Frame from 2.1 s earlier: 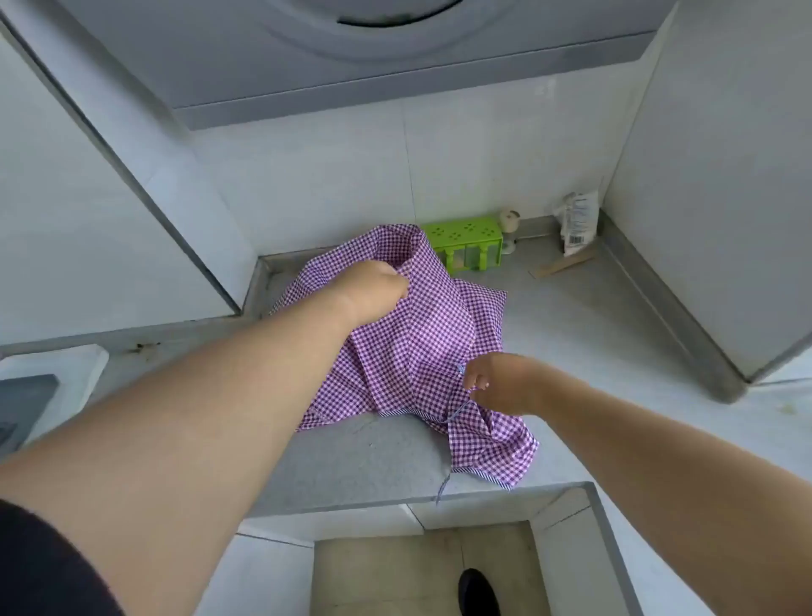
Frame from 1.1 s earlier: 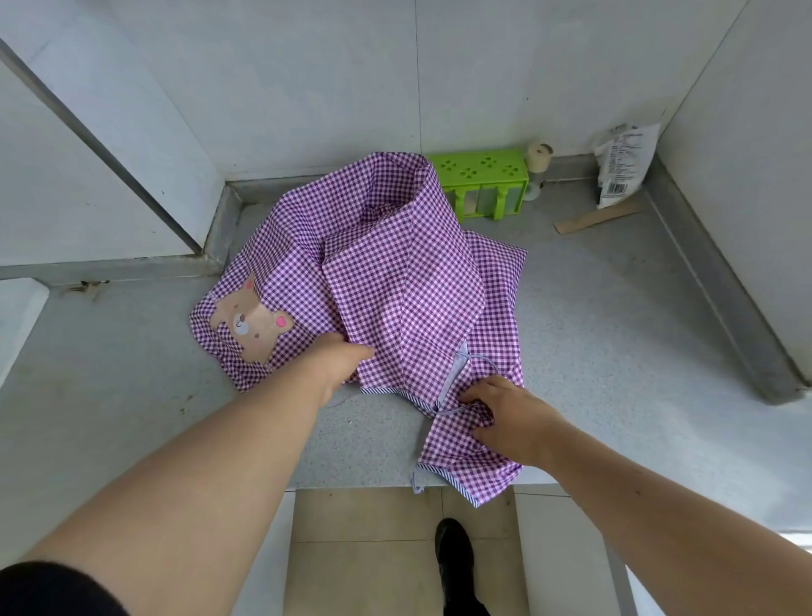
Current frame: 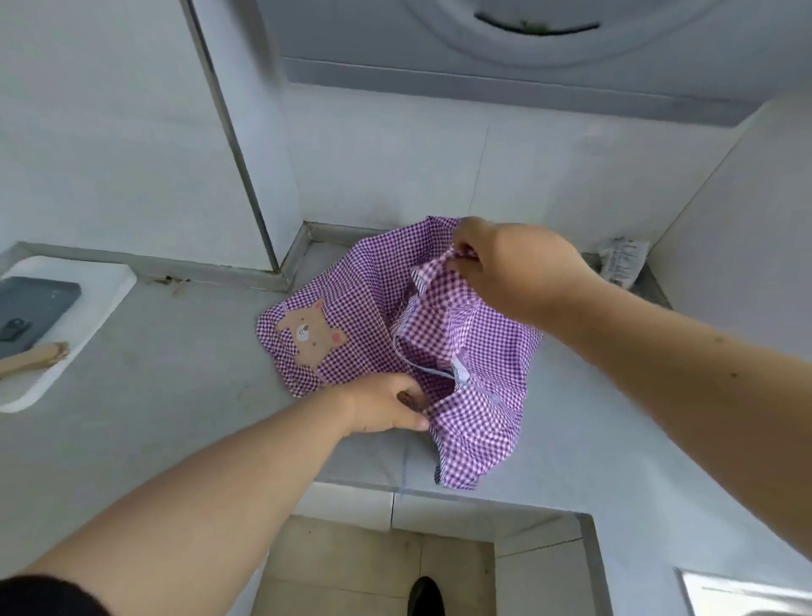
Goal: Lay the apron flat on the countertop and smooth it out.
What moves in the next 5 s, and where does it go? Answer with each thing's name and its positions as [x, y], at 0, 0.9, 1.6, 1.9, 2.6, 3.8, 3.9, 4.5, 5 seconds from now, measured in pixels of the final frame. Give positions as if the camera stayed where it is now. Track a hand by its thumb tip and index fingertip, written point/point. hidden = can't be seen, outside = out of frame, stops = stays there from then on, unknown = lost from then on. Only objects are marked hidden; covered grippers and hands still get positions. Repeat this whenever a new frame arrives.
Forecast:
purple checkered long-sleeved apron: [412, 337] [344, 438] outside [150, 546] outside outside outside outside outside
left hand: [432, 423]/[429, 404] [273, 256]/[274, 291] [173, 326]/[174, 353] [70, 264]/[103, 276] [100, 575]/[196, 448] [179, 542]/[165, 540] outside/[50, 438] outside/[244, 600] [247, 461]/[241, 451]
right hand: [452, 255]/[467, 249] [530, 297]/[556, 291] [98, 470]/[202, 442] [324, 572]/[339, 539] [397, 480]/[407, 475] [612, 542]/[635, 562] outside outside [535, 505]/[528, 511]

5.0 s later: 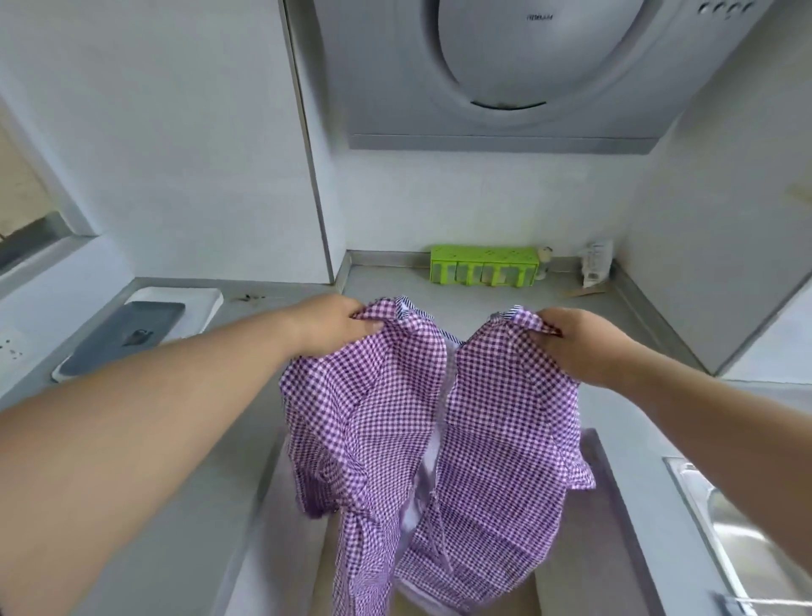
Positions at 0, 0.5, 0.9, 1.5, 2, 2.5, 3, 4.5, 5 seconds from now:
purple checkered long-sleeved apron: [431, 451] [431, 367] [450, 319] [430, 348] [445, 360] [452, 357] [458, 343] [455, 353] [455, 350]
left hand: [385, 321]/[371, 333] [391, 248]/[380, 269] [409, 222]/[399, 239] [397, 265]/[390, 277] [447, 345]/[456, 328] [446, 358]/[457, 333] stops
right hand: [538, 330]/[536, 341] [519, 263]/[517, 272] [499, 217]/[502, 226] [461, 321]/[470, 306] [457, 339]/[460, 323] [527, 362]/[535, 357] [510, 312]/[509, 298] [532, 339]/[507, 318] [524, 314]/[529, 322]

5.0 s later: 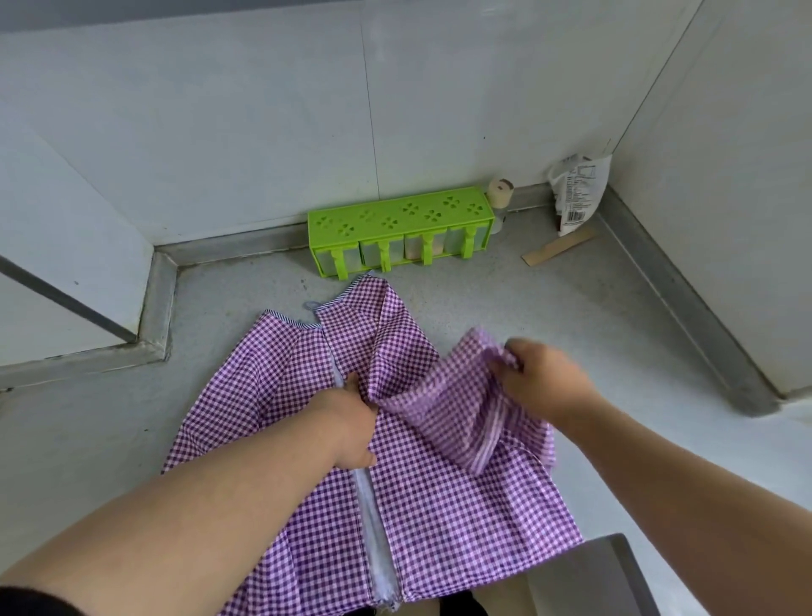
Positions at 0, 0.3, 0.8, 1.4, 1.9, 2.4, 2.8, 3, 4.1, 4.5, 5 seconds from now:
purple checkered long-sleeved apron: [383, 451] [372, 447] [380, 446] [385, 439] [332, 455] [326, 457] [303, 460] [302, 459] [327, 440] [334, 442] [336, 443]
left hand: [375, 454]/[379, 389] [367, 448]/[369, 420] [382, 442]/[377, 408] [373, 448]/[380, 387] [236, 455]/[217, 421] [204, 519]/[205, 536] [33, 428]/[11, 436] [91, 463]/[84, 433] [197, 499]/[208, 504] [216, 526]/[214, 510] [219, 532]/[212, 516]
right hand: [493, 361]/[503, 377] [444, 431]/[418, 416] [477, 389]/[488, 393] [425, 421]/[391, 388] [323, 480]/[345, 387] [321, 479]/[339, 379] [315, 482]/[336, 380] [313, 481]/[337, 379] [336, 451]/[355, 400] [352, 423]/[364, 420] [355, 435]/[364, 439]

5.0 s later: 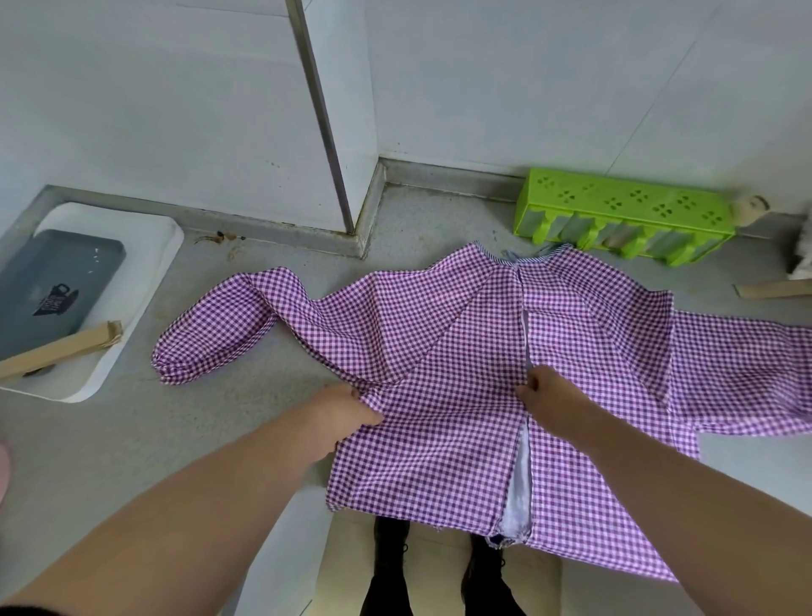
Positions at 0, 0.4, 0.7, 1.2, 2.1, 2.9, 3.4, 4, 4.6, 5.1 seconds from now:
purple checkered long-sleeved apron: [505, 387] [496, 390] [479, 377] [473, 370] [475, 370] [505, 387] [519, 388] [516, 398] [513, 393] [538, 403]
left hand: [389, 416]/[378, 401] [347, 357]/[348, 334] [311, 318]/[292, 267] [311, 322]/[313, 323] [301, 380]/[314, 330] [392, 432]/[407, 342] [396, 439]/[414, 340] [438, 463]/[467, 366] [477, 445]/[473, 360] [543, 425]/[530, 350]
right hand: [520, 388]/[528, 395] [516, 397]/[490, 357] [469, 392]/[491, 357] [462, 391]/[489, 359] [459, 394]/[487, 362] [497, 438]/[524, 443] [528, 438]/[532, 448] [551, 474]/[521, 456] [531, 486]/[515, 470] [717, 434]/[718, 382]

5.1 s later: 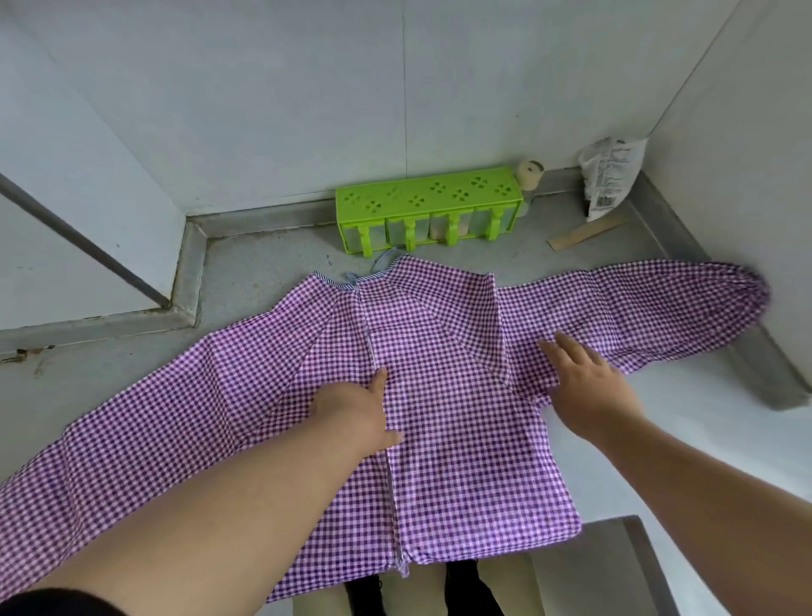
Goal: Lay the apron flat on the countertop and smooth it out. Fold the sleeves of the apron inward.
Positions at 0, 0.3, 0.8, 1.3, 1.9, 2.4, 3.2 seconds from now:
purple checkered long-sleeved apron: [400, 413] [406, 414] [404, 412] [408, 413] [388, 401] [389, 411] [385, 434]
left hand: [407, 434]/[382, 363] [405, 445]/[379, 362] [404, 443]/[381, 361] [402, 408]/[386, 344] [313, 338]/[300, 298] [294, 325]/[273, 335] [244, 312]/[256, 328]
right hand: [555, 383]/[544, 336] [555, 393]/[571, 361] [546, 392]/[566, 325] [473, 409]/[460, 346] [484, 316]/[466, 311] [477, 337]/[483, 304] [512, 284]/[486, 295]

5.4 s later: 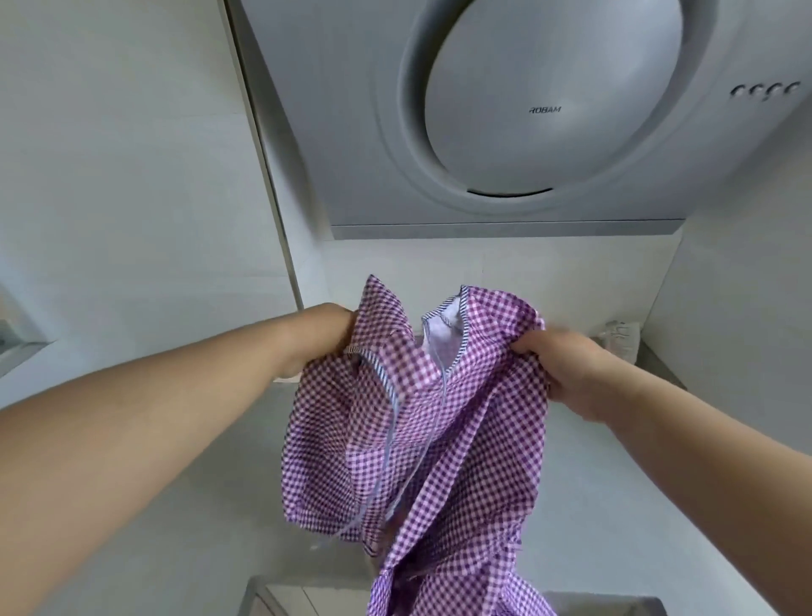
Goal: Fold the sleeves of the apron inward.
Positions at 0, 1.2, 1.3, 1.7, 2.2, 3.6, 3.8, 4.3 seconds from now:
purple checkered long-sleeved apron: [431, 457] outside outside outside [342, 563] [479, 485] [487, 491] [489, 493]
left hand: [370, 334]/[376, 350] [353, 463]/[335, 482] [334, 463]/[315, 485] [280, 457]/[265, 486] [307, 421]/[291, 444] [433, 407]/[431, 384] [413, 389]/[417, 387] [433, 412]/[413, 417]
right hand: [512, 346]/[501, 345] [460, 555]/[446, 544] [455, 563]/[449, 561] [462, 578]/[469, 573] [567, 497]/[571, 515] [507, 456]/[524, 433] [530, 449]/[558, 434] [506, 440]/[519, 428]

